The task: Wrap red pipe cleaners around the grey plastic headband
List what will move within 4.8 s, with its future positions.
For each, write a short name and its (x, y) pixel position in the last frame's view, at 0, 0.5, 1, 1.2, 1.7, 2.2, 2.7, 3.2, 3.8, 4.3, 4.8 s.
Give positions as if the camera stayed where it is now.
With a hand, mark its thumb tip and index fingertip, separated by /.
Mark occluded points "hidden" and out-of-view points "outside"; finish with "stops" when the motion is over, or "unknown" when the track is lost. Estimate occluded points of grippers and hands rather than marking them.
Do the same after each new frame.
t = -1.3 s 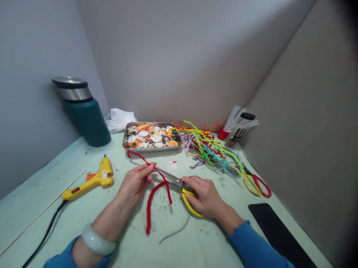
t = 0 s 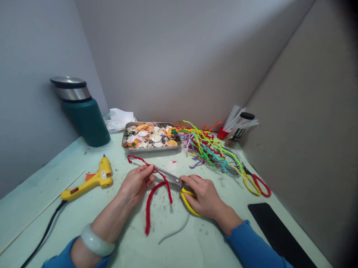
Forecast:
scissors with red and yellow handles: (182, 185) (182, 185) (184, 183) (187, 177) (199, 173) stops
left hand: (155, 167)/(155, 168) (155, 167)/(155, 168) (156, 168)/(156, 168) (157, 167)/(155, 168) (158, 168)/(157, 165) (158, 166)/(157, 163) (162, 168)/(163, 173) (164, 170)/(164, 175) (164, 170)/(163, 178) (165, 171)/(163, 181) (165, 170)/(164, 176)
right hand: (186, 193)/(180, 180) (185, 195)/(180, 181) (186, 191)/(181, 179) (189, 184)/(187, 172) (204, 177)/(203, 170) (161, 172)/(160, 178) (166, 171)/(166, 176) (166, 170)/(165, 176) (167, 172)/(165, 172) (166, 175)/(166, 176) (168, 173)/(166, 175)

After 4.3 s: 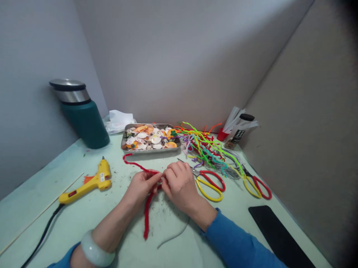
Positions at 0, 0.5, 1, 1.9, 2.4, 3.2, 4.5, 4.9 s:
red pipe cleaner: (156, 173) (158, 173) (158, 172) (151, 167) stops
scissors with red and yellow handles: (198, 174) (198, 174) (198, 175) (189, 171) (183, 183) stops
left hand: (164, 173)/(162, 184) (164, 173)/(163, 178) (160, 170)/(158, 179) (155, 165)/(155, 172) stops
right hand: (165, 177)/(165, 179) (167, 175)/(166, 177) (200, 177)/(205, 176) (196, 173)/(187, 176) (185, 191)/(180, 175) (186, 190)/(179, 175) stops

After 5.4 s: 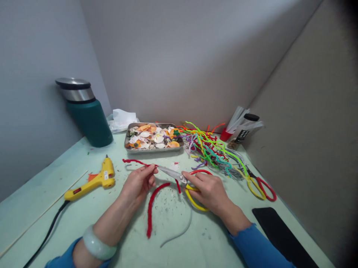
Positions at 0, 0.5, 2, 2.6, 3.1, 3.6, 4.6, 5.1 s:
red pipe cleaner: (153, 167) (153, 168) (155, 169) (152, 169) (151, 169) (153, 174) (161, 178) (168, 179)
scissors with red and yellow handles: (186, 181) (185, 182) (197, 173) (202, 172) stops
left hand: (156, 166)/(155, 169) (155, 166)/(154, 168) (158, 167)/(159, 169) (158, 168)/(155, 164) (155, 170)/(153, 167) (157, 168)/(157, 163) (166, 170)/(164, 170) (174, 180)/(172, 184)
right hand: (190, 186)/(183, 173) (189, 187)/(183, 174) (198, 180)/(198, 168) (180, 166)/(179, 166) (151, 152)/(150, 153) (137, 155)/(130, 155) (188, 155)/(185, 157) (173, 154)/(170, 157)

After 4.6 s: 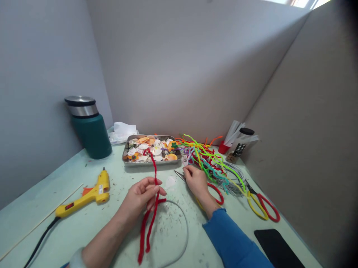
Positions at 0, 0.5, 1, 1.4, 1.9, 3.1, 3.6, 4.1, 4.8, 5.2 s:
red pipe cleaner: (156, 194) (164, 195) (163, 194) (163, 200) (162, 207) (181, 217) (182, 220) (184, 218) (185, 223) (190, 217)
left hand: (161, 185)/(160, 184) (170, 195)/(168, 199) (167, 192)/(165, 195) (171, 197)/(165, 205) (169, 202)/(164, 210) (156, 181)/(155, 186) (154, 179)/(152, 182) (155, 185)/(157, 185) (157, 191)/(152, 197) (159, 184)/(160, 183)
right hand: (185, 169)/(182, 170) (169, 168)/(166, 170) (177, 164)/(176, 165) (177, 165)/(174, 165) (176, 166)/(173, 167) (156, 185)/(160, 190) (156, 187)/(160, 189) (159, 187)/(161, 188) (161, 188)/(159, 194) (163, 184)/(166, 186)

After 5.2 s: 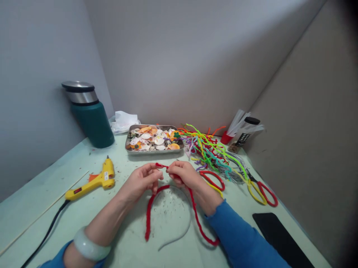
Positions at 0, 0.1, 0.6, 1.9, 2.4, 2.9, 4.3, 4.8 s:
red pipe cleaner: (193, 201) (194, 201) (185, 203) (187, 206) (188, 203) (188, 203) (187, 202) (185, 205)
left hand: (163, 172)/(163, 171) (165, 175)/(165, 170) (161, 173)/(159, 176) (158, 168)/(156, 174) (159, 172)/(162, 170) (159, 176)/(161, 177) (163, 170)/(162, 173) (160, 169)/(160, 173)
right hand: (167, 171)/(169, 173) (166, 174)/(170, 175) (162, 177)/(165, 181) (164, 175)/(164, 177) (164, 175)/(164, 177) (165, 175)/(165, 178) (162, 172)/(168, 174) (164, 175)/(165, 178)

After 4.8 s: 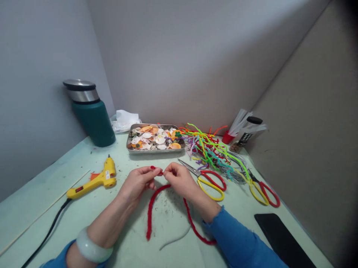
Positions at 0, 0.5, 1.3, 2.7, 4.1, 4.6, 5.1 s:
red pipe cleaner: (186, 205) (176, 212) (163, 218) (146, 211) (140, 208) (144, 210) (160, 187)
left hand: (162, 169)/(161, 172) (160, 166)/(159, 171) (167, 173)/(162, 181) (166, 175)/(168, 181) (168, 173)/(165, 178) (170, 176)/(169, 181) (168, 178)/(169, 182)
right hand: (165, 175)/(166, 177) (163, 171)/(164, 174) (168, 169)/(168, 175) (163, 169)/(166, 175) (165, 168)/(169, 173) (168, 165)/(172, 169) (176, 155)/(176, 162)

